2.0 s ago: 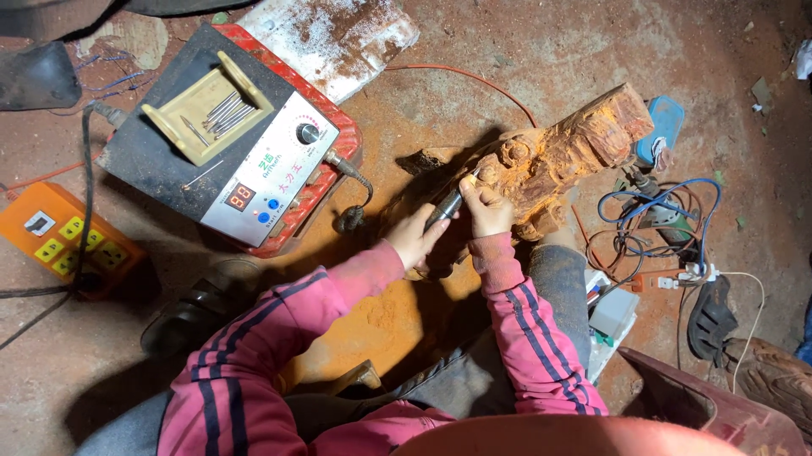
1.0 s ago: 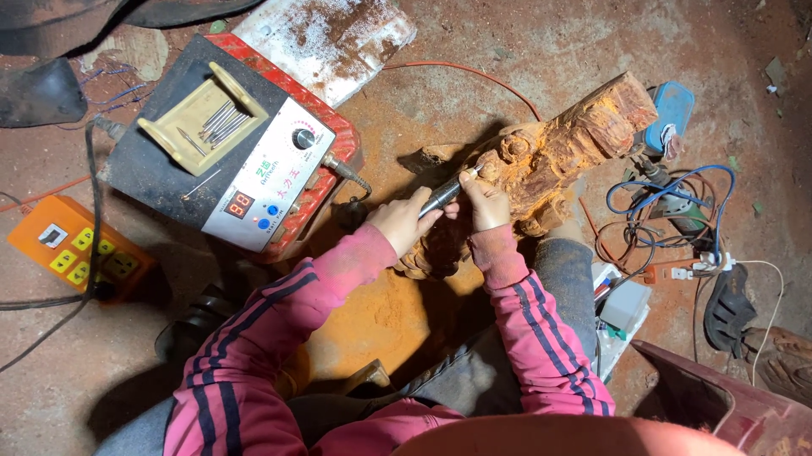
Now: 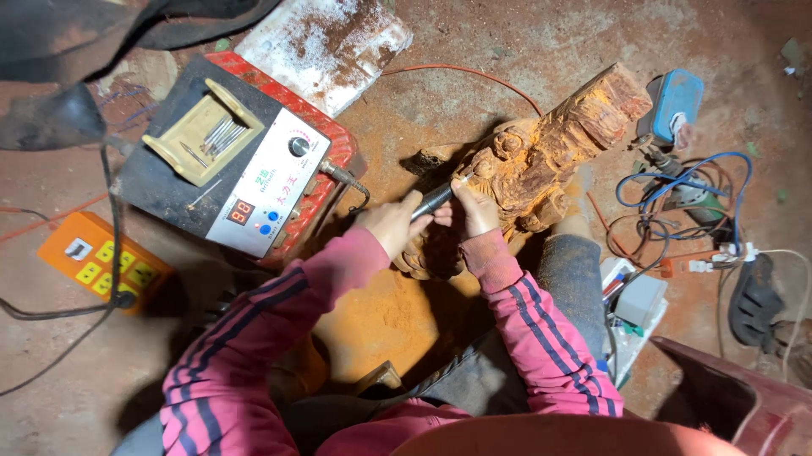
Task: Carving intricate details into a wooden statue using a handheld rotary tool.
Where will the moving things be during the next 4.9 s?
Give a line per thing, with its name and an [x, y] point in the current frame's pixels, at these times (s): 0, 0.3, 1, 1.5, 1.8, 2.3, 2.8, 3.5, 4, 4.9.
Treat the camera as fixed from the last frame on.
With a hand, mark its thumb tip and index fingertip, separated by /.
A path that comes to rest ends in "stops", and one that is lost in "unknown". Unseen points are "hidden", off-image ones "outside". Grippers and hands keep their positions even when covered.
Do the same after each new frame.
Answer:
black handheld rotary tool: [433, 200] [442, 177] [437, 227] [441, 249] [437, 248] [440, 257] [439, 254] [478, 271] [448, 258] [443, 256]
left hand: [422, 216]/[416, 209] [435, 186]/[418, 181] [372, 235]/[359, 215] [318, 127]/[309, 107] [319, 104]/[316, 107] [328, 104]/[301, 87] [441, 232]/[414, 216] [463, 320]/[444, 316] [439, 271]/[433, 275] [438, 271]/[431, 280]
right hand: [457, 184]/[450, 194] [467, 164]/[448, 169] [470, 183]/[449, 193] [446, 202]/[432, 217] [444, 199]/[430, 212] [445, 207]/[431, 220] [461, 202]/[441, 213] [479, 292]/[495, 302] [438, 259]/[454, 276] [484, 220]/[469, 221]

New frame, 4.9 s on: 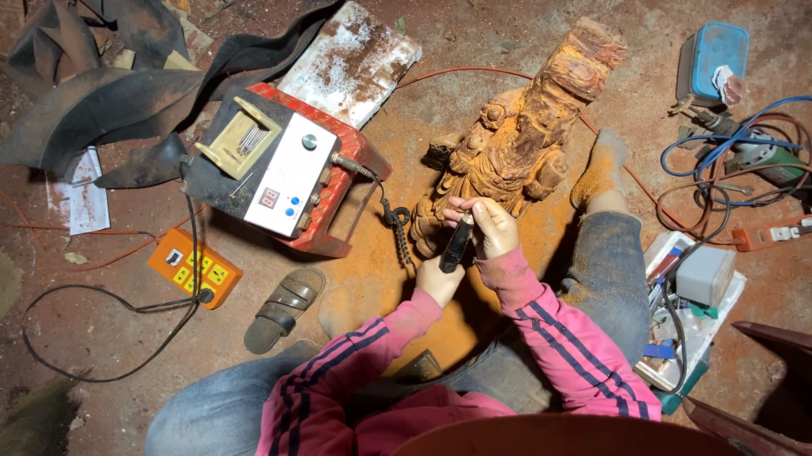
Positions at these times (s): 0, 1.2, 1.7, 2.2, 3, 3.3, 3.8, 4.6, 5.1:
black handheld rotary tool: [455, 246] [494, 282] [493, 260] [486, 260] [472, 247] [443, 228] [449, 237] [457, 197] [461, 190]
left hand: [461, 264]/[456, 273] [486, 347]/[472, 333] [490, 322]/[484, 320] [329, 162]/[327, 140] [352, 175]/[365, 166] [442, 234]/[435, 208] [340, 152]/[332, 164] [455, 204]/[456, 178] [458, 200]/[460, 175]
right hand: [479, 203]/[467, 206] [490, 300]/[503, 301] [488, 240]/[499, 258] [470, 219]/[492, 238] [448, 200]/[459, 223] [453, 182]/[443, 206] [457, 183]/[445, 207] [459, 175]/[470, 200] [461, 171]/[471, 198]

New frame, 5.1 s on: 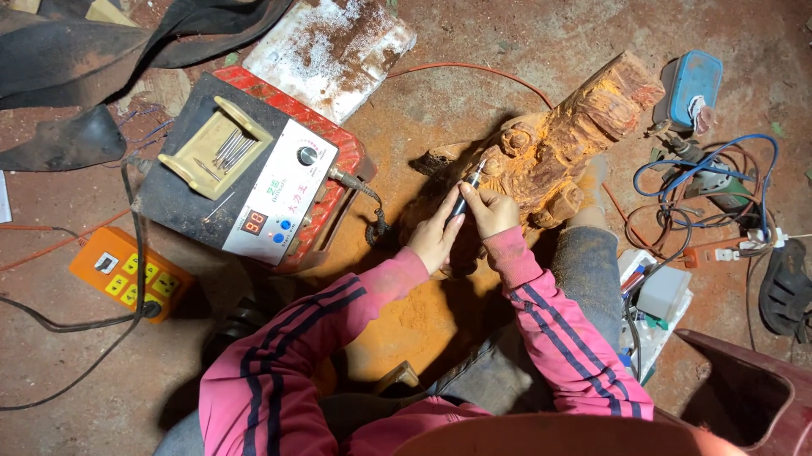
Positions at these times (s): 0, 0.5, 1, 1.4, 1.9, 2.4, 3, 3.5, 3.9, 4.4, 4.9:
black handheld rotary tool: [459, 206] [457, 207] [454, 208] [458, 203] [453, 206] [462, 226] [513, 227] [510, 227] [499, 232] [503, 240] [496, 244]
left hand: [457, 219]/[458, 190] [455, 220]/[454, 192] [454, 218]/[450, 191] [457, 216]/[458, 185] [456, 216]/[453, 189] [468, 231]/[453, 208] [524, 252]/[495, 221] [520, 260]/[499, 221] [506, 261]/[483, 226] [509, 252]/[486, 224] [501, 256]/[482, 220]
right hand: [462, 186]/[468, 216] [458, 189]/[470, 218] [456, 187]/[465, 214] [461, 183]/[470, 214] [457, 186]/[466, 212] [455, 193]/[467, 217] [485, 207]/[512, 209] [484, 208]/[512, 212] [477, 209]/[505, 216] [480, 204]/[510, 216] [475, 202]/[506, 219]

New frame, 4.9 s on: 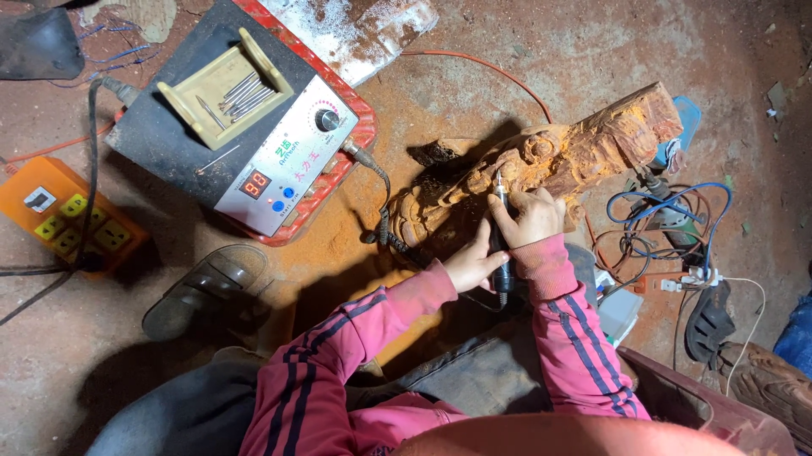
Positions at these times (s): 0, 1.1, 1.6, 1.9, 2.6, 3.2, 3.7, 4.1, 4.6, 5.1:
black handheld rotary tool: [500, 243] [484, 235] [470, 228] [468, 229] [463, 222] [453, 217] [453, 194] [453, 194] [455, 192] [463, 188]
left hand: [503, 256]/[486, 216] [491, 247]/[476, 205] [471, 243]/[466, 198] [470, 240]/[464, 195] [465, 237]/[460, 192] [466, 226]/[461, 188] [459, 203]/[461, 176] [461, 204]/[462, 178] [463, 202]/[461, 176] [476, 200]/[475, 173]
right hand: [489, 197]/[514, 219] [487, 187]/[505, 215] [482, 184]/[493, 208] [483, 180]/[491, 207] [484, 179]/[489, 207] [475, 183]/[479, 212] [471, 175]/[466, 205] [472, 175]/[468, 204] [474, 173]/[468, 203] [477, 169]/[468, 201]

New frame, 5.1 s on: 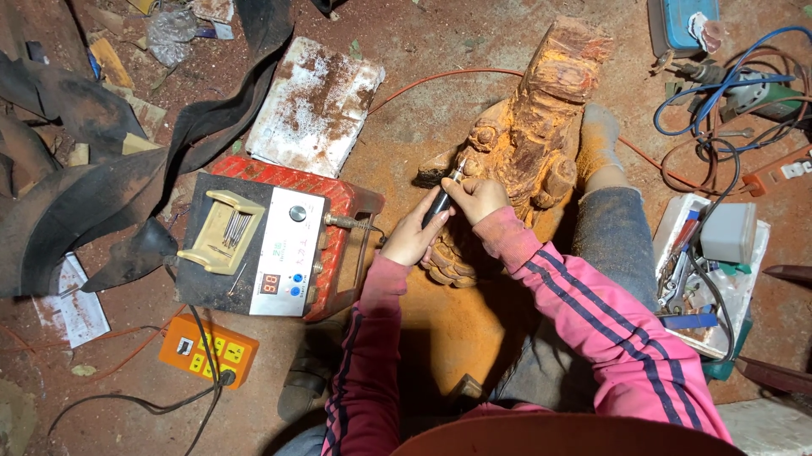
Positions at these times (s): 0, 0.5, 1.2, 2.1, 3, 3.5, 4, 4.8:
black handheld rotary tool: [439, 205] [446, 208] [440, 212] [442, 207] [497, 216] [493, 221] [490, 220] [495, 228]
left hand: [446, 212]/[442, 187] [455, 214]/[450, 189] [446, 220]/[440, 193] [447, 218]/[444, 189] [510, 234]/[497, 217] [511, 226]/[503, 216] [505, 235]/[494, 213] [504, 236]/[498, 215]
right hand: [445, 182]/[456, 210] [455, 183]/[463, 211] [445, 191]/[462, 212] [451, 188]/[459, 210] [458, 199]/[484, 202] [456, 202]/[484, 204] [456, 200]/[486, 202] [459, 195]/[485, 200]

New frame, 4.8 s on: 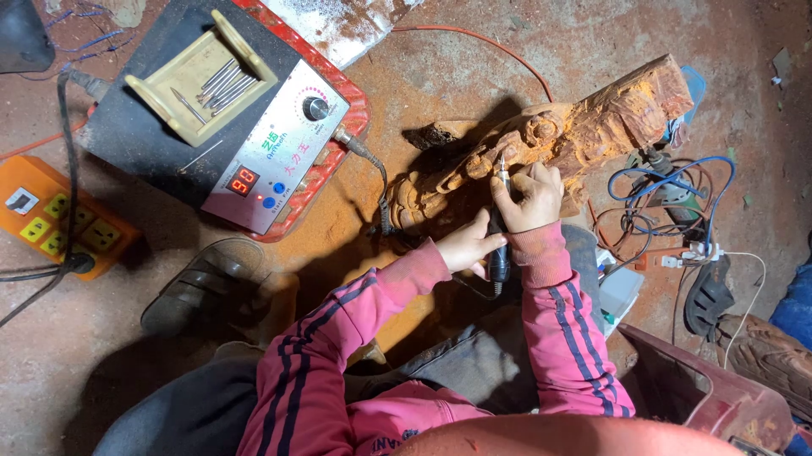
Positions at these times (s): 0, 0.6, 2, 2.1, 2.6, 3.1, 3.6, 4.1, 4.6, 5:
black handheld rotary tool: [499, 228] [492, 231] [478, 226] [477, 226] [469, 222] [471, 216] [464, 222] [464, 176] [463, 168] [480, 220]
left hand: [502, 239]/[493, 214] [498, 238]/[490, 217] [485, 235]/[482, 220] [485, 235]/[481, 221] [474, 230]/[471, 216] [475, 224]/[472, 212] [470, 226]/[467, 214] [472, 193]/[465, 180] [481, 185]/[468, 174] [482, 221]/[477, 217]
right hand: [492, 182]/[511, 199] [491, 179]/[511, 202] [481, 177]/[502, 200] [481, 176]/[503, 201] [485, 173]/[501, 201] [487, 167]/[501, 197] [491, 176]/[500, 206] [479, 163]/[474, 181] [469, 154]/[463, 173] [489, 181]/[487, 200]

